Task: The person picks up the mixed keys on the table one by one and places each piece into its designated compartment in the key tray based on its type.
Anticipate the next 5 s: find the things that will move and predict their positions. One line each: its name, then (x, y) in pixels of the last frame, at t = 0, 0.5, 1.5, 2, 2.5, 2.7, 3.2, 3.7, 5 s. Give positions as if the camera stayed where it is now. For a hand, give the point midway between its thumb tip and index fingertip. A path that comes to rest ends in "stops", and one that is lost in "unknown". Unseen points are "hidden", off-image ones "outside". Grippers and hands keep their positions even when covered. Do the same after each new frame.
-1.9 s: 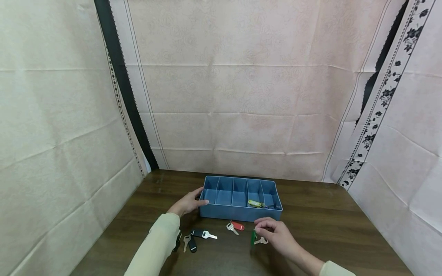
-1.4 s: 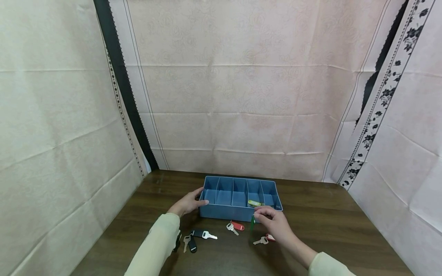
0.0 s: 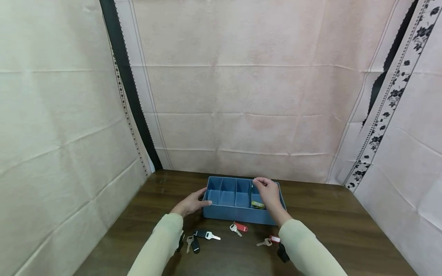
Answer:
key with green tag: (251, 189) (249, 188) (241, 205) stops
left hand: (207, 195) (208, 195) (208, 195) (208, 195) (208, 195) (207, 195) (204, 198) (199, 203) (206, 227)
right hand: (252, 180) (249, 177) (255, 176) (268, 180) (275, 190) (274, 196) (274, 200) (273, 200) unknown

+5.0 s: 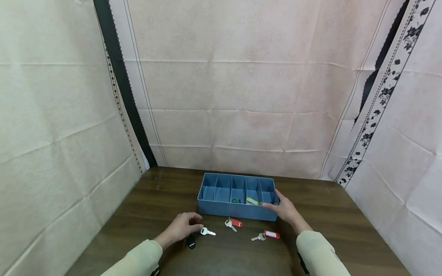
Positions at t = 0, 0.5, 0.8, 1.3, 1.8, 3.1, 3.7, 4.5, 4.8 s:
key with black tag: (202, 231) (204, 231) (205, 231) (204, 232) (204, 222) (214, 198) (217, 188) (222, 183) (223, 184)
left hand: (201, 223) (202, 229) (203, 231) (201, 229) (202, 217) (211, 191) (215, 181) (221, 176) (221, 176)

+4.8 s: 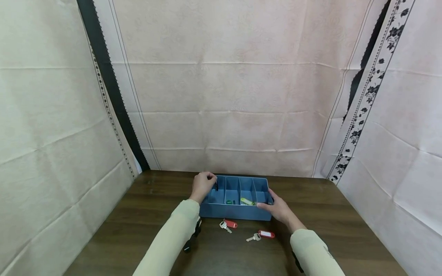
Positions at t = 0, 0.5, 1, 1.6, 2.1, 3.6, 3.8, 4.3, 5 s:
key with black tag: (216, 186) (218, 197) stops
left hand: (215, 178) (213, 178) (211, 177) (209, 180) (206, 184) (185, 218) (185, 225) (184, 233) (183, 236)

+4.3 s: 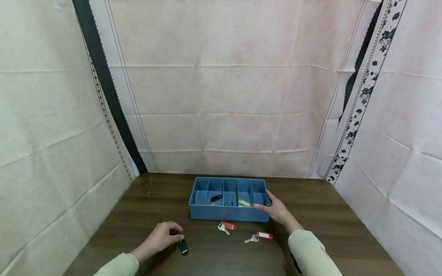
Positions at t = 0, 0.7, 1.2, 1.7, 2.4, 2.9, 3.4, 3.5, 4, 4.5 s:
key with black tag: (182, 247) (183, 247) (183, 247) (182, 245) (190, 229) (193, 223) (198, 214) (199, 213) (207, 203) (210, 196)
left hand: (182, 235) (181, 239) (181, 239) (183, 236) (187, 223) (191, 216) (196, 207) (197, 206) (204, 196) (208, 188)

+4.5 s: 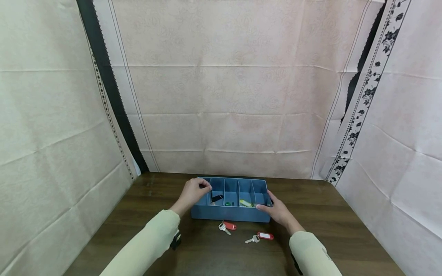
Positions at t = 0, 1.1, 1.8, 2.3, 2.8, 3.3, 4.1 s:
left hand: (210, 188) (214, 182) (215, 182) (215, 180) (215, 183) (216, 197) (220, 221)

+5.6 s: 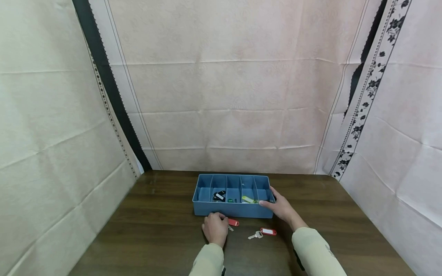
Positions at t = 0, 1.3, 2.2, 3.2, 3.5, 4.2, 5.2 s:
key with red tag: (232, 224) (233, 220) (222, 199) (205, 181) (204, 179) hidden (204, 198)
left hand: (224, 220) (232, 214) (220, 191) (202, 173) (201, 172) (199, 173) (204, 171)

